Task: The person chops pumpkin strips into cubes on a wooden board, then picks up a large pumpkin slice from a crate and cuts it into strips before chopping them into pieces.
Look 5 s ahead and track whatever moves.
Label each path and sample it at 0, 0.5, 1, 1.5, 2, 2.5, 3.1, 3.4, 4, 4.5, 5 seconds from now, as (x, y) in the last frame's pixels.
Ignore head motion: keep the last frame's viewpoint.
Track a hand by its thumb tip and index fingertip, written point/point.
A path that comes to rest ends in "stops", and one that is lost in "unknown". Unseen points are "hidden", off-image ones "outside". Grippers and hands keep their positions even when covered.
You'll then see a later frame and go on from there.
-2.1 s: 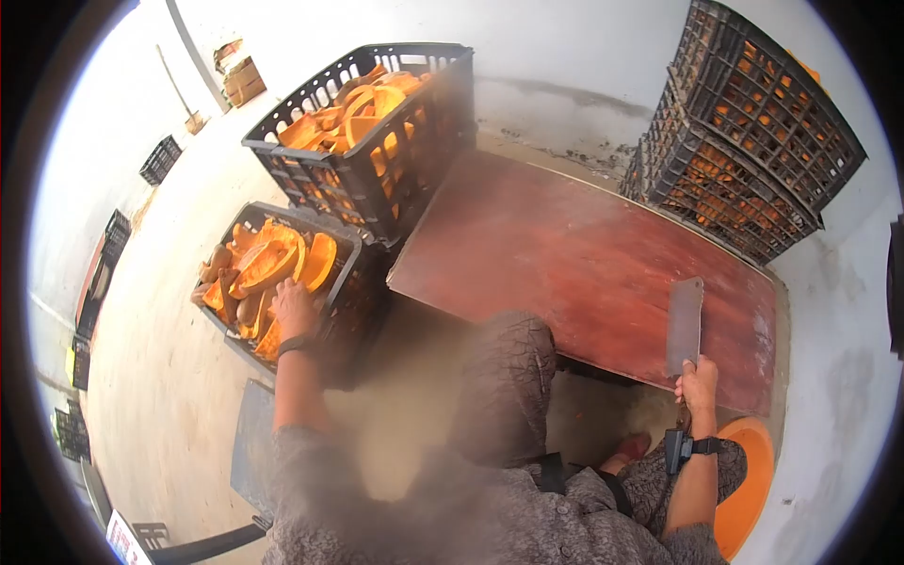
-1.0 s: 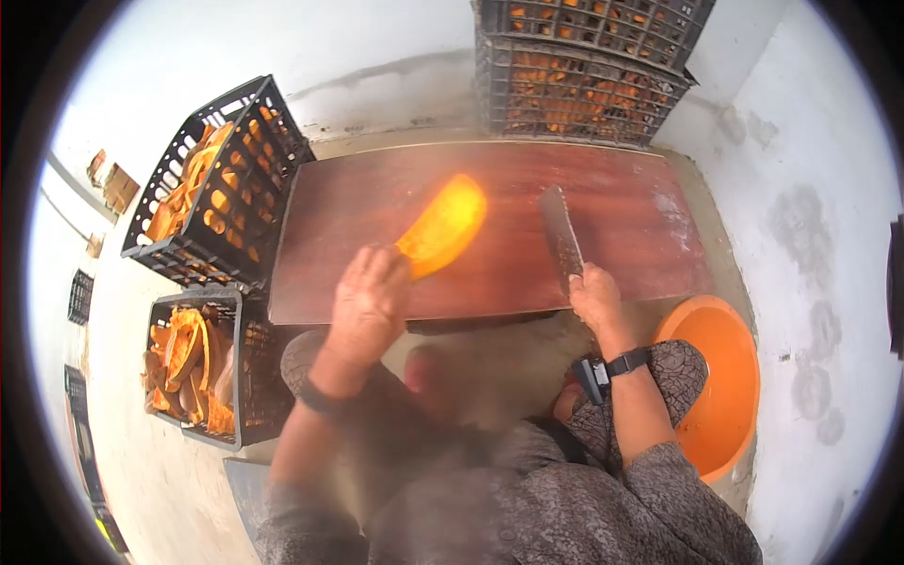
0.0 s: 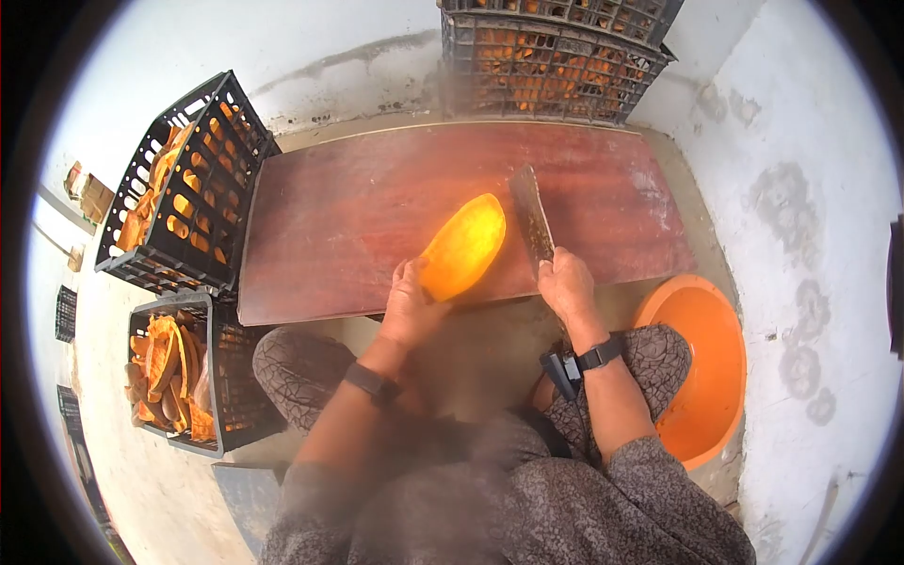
steel cleaver: (533, 216) (528, 217) (530, 216) (530, 217) (536, 215) (479, 234) (456, 227) (455, 224) (458, 223) (477, 231) (502, 209)
large orange pumpkin slice: (462, 249) (461, 248) (461, 250) (461, 252) (459, 249) (456, 252) (456, 249) (459, 248) (426, 249) (427, 260) (442, 261)
rounded pumpkin end piece: hidden hidden hidden hidden hidden hidden hidden hidden (495, 221) (495, 221) (523, 202)
left hand: (445, 299)/(424, 258) (426, 261)/(409, 243) (413, 249)/(401, 231) (413, 264)/(405, 238) (418, 260)/(404, 245) (420, 265)/(407, 246) (424, 265)/(410, 243) (425, 264)/(413, 242) (408, 258)/(390, 239) (404, 267)/(393, 249) (415, 265)/(408, 243)
right hand: (543, 261)/(554, 265) (543, 265)/(549, 265) (543, 264)/(555, 263) (543, 266)/(552, 263) (551, 266)/(550, 267) (512, 281)/(521, 286) (495, 272)/(505, 271) (494, 274)/(493, 274) (494, 267)/(502, 270) (511, 271)/(522, 271) (526, 251)/(536, 253)

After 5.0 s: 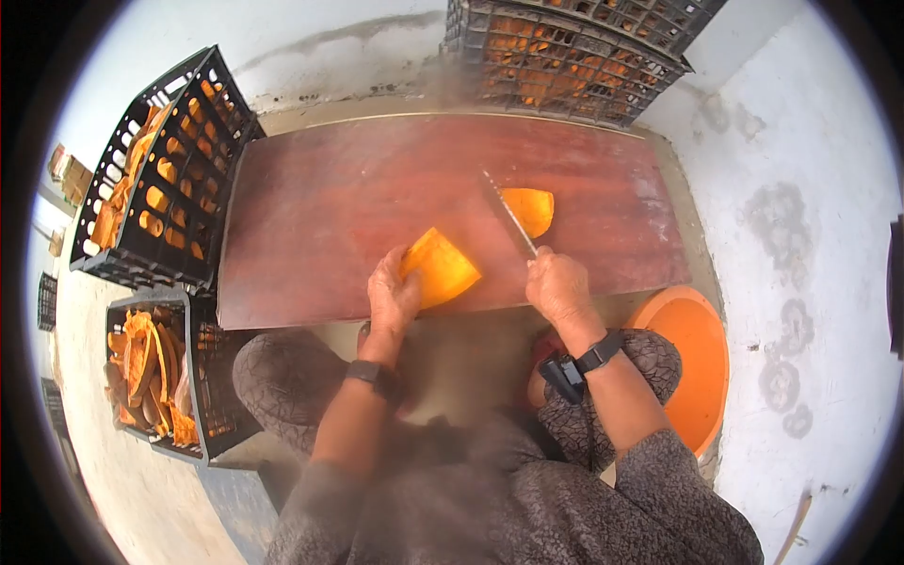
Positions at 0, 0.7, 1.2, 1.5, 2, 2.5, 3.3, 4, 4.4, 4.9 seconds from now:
steel cleaver: (507, 216) (577, 224) (514, 240) (493, 252) (491, 250) (486, 236) (490, 248) stops
large orange pumpkin slice: (439, 268) (483, 274) (483, 270) (467, 268) (465, 270) (468, 277) (449, 269) (453, 267) stops
left hand: (410, 271)/(403, 247) (459, 275)/(454, 252) (452, 277)/(449, 248) (439, 279)/(435, 249) (440, 285)/(427, 258) (450, 272)/(439, 257) (446, 284)/(411, 249) (445, 271)/(417, 244) (451, 277)/(421, 246) (449, 276)/(425, 247)
right hand: (531, 263)/(540, 266) (579, 268)/(585, 276) (544, 297)/(557, 302) (528, 308)/(541, 311) (525, 306)/(535, 309) (514, 292)/(526, 297) (513, 310)/(528, 313) stops

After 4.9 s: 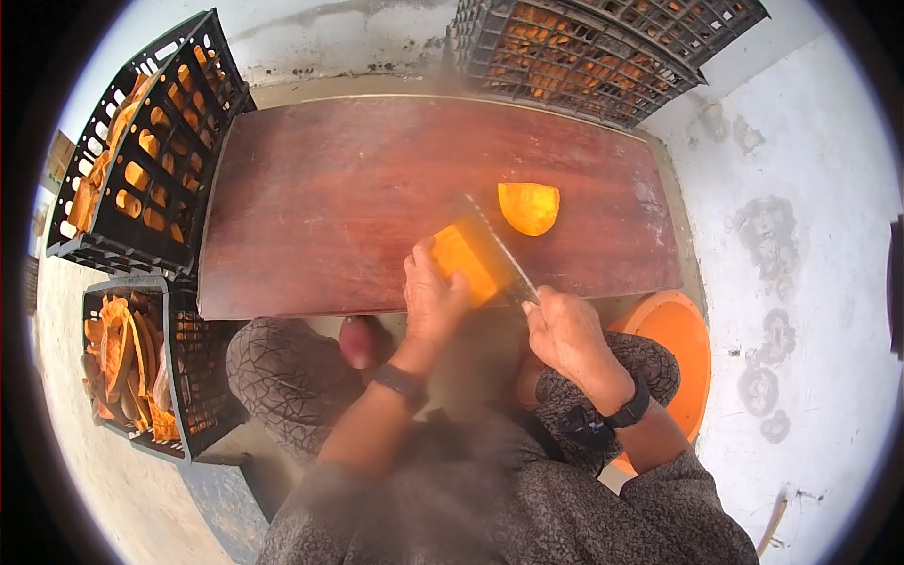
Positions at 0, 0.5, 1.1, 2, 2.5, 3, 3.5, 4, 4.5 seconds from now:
steel cleaver: (499, 249) (501, 252) (522, 251) (498, 238) (503, 242) (500, 244) (496, 244) (482, 251) (480, 238)
large orange pumpkin slice: (465, 261) (470, 266) (463, 265) (473, 261) (476, 258) (479, 250) stops
left hand: (454, 272)/(429, 240) (457, 277)/(434, 248) (439, 265)/(426, 229) (443, 252)/(450, 226) (460, 263)/(458, 238) (492, 279)/(484, 252) (489, 275)/(484, 254) (490, 274)/(490, 253) (492, 272)/(493, 250)
right hand: (529, 308)/(541, 310) (530, 314)/(544, 319) (547, 310)/(556, 313) (539, 295)/(553, 298) (541, 295)/(556, 297) (540, 297)/(553, 298) (542, 297)/(555, 297) (535, 297)/(546, 296) (531, 285)/(543, 285)

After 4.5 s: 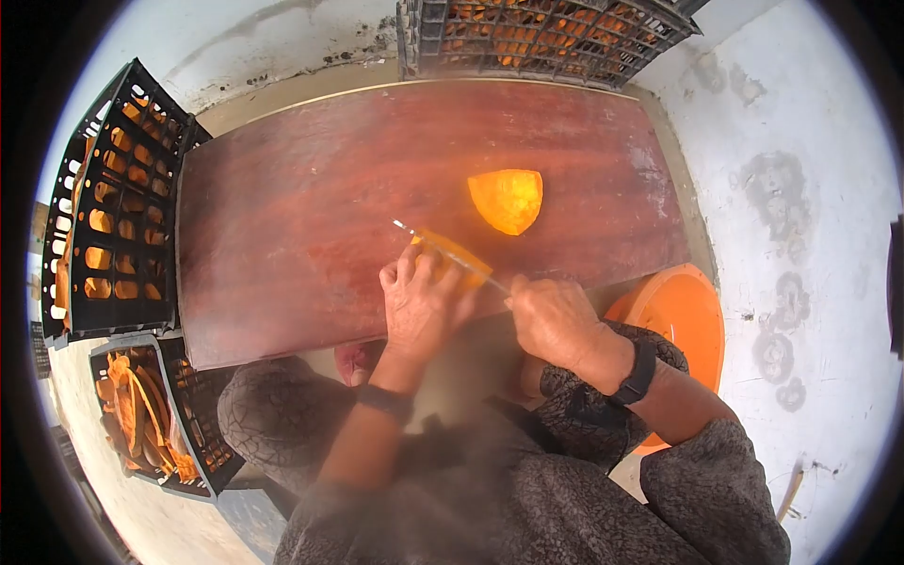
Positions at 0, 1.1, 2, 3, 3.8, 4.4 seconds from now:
steel cleaver: (448, 256) (419, 219) (450, 266) (447, 260) (426, 239) (432, 223)
large orange pumpkin slice: (445, 267) (439, 263) (440, 275) (440, 270) (435, 270) (442, 287)
left hand: (468, 290)/(465, 265) (463, 297)/(454, 270) (463, 295)/(448, 278) (466, 293)/(459, 270) (462, 287)/(456, 264) (447, 307)/(441, 271)
right hand: (512, 304)/(526, 302) (471, 264)/(481, 260) (511, 321)/(530, 319) (519, 317)/(520, 313) (494, 288)/(494, 287) (484, 279)/(490, 280)

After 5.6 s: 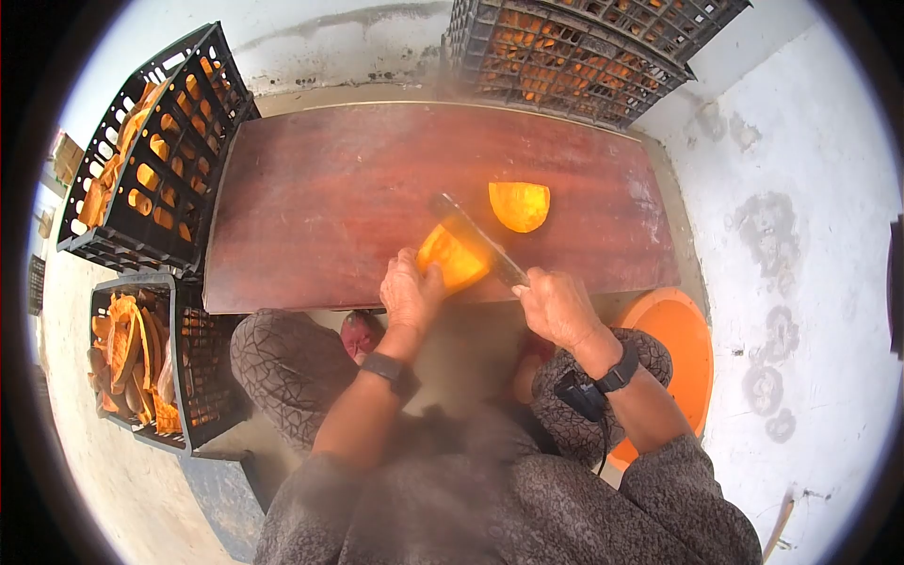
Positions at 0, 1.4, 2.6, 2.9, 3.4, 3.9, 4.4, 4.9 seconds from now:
steel cleaver: (477, 240) (465, 237) (446, 227) (442, 222) (446, 220) (458, 247) (464, 247) (455, 238)
left hand: (432, 265)/(412, 256) (430, 257)/(415, 233) (433, 263)/(420, 239) (429, 261)/(418, 238) (430, 261)/(410, 241) (430, 263)/(414, 239) (429, 263)/(418, 245) (431, 260)/(421, 247)
right hand: (520, 289)/(537, 293) (508, 294)/(519, 294) (490, 279)/(490, 280) (485, 278)/(484, 276) (487, 271)/(494, 272) (495, 303)/(511, 305) (500, 302)/(516, 302) (496, 293)/(509, 292)

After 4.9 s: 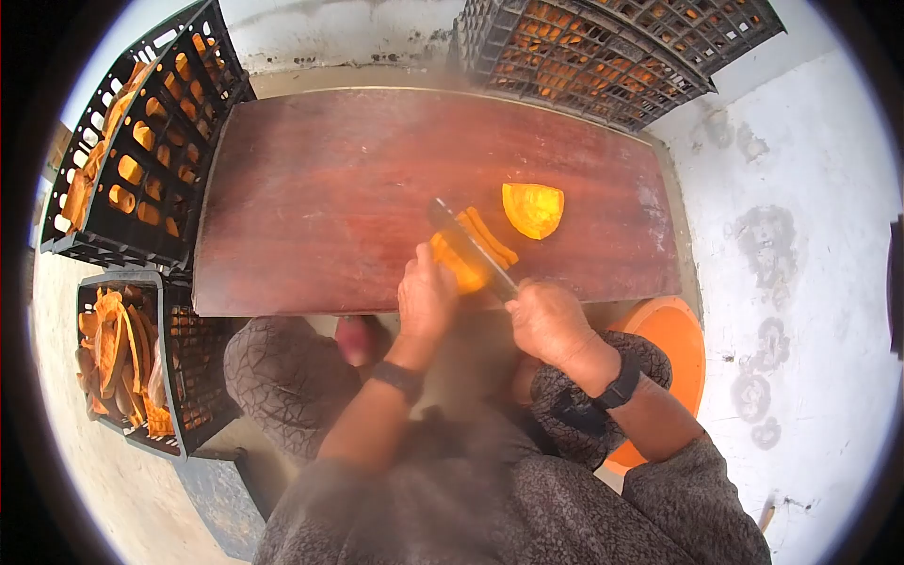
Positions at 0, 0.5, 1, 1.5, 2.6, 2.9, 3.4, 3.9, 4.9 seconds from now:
steel cleaver: (470, 247) (440, 222) (455, 228) (456, 212) (629, 232) (643, 239) (636, 225) (597, 247) (586, 247)
large orange pumpkin slice: (456, 261) (449, 262) (450, 261) (451, 262) (366, 240) stops
rounded pumpkin end piece: (533, 209) (533, 209) (533, 209) (533, 209) (533, 209) (542, 206) (484, 172) (404, 162) (404, 162)
bunch of pumpkin strips: (487, 239) (487, 239) (487, 239) (487, 239) (487, 239) (487, 239) (487, 239) (487, 239) (441, 235)
left hand: (442, 267)/(431, 252) (443, 271)/(429, 243) (440, 268)/(427, 246) (440, 267)/(427, 246) (468, 239)/(470, 199) (553, 255)/(572, 218) (511, 207)/(523, 186) (478, 262)/(500, 201) (471, 244)/(481, 216)
right hand: (512, 308)/(525, 307) (482, 280)/(484, 279) (489, 283)/(498, 281) (486, 269)/(492, 267) (629, 280)/(624, 289) (641, 284)/(634, 290) (634, 268)/(625, 276) (602, 281)/(603, 294) (587, 294)/(589, 300)

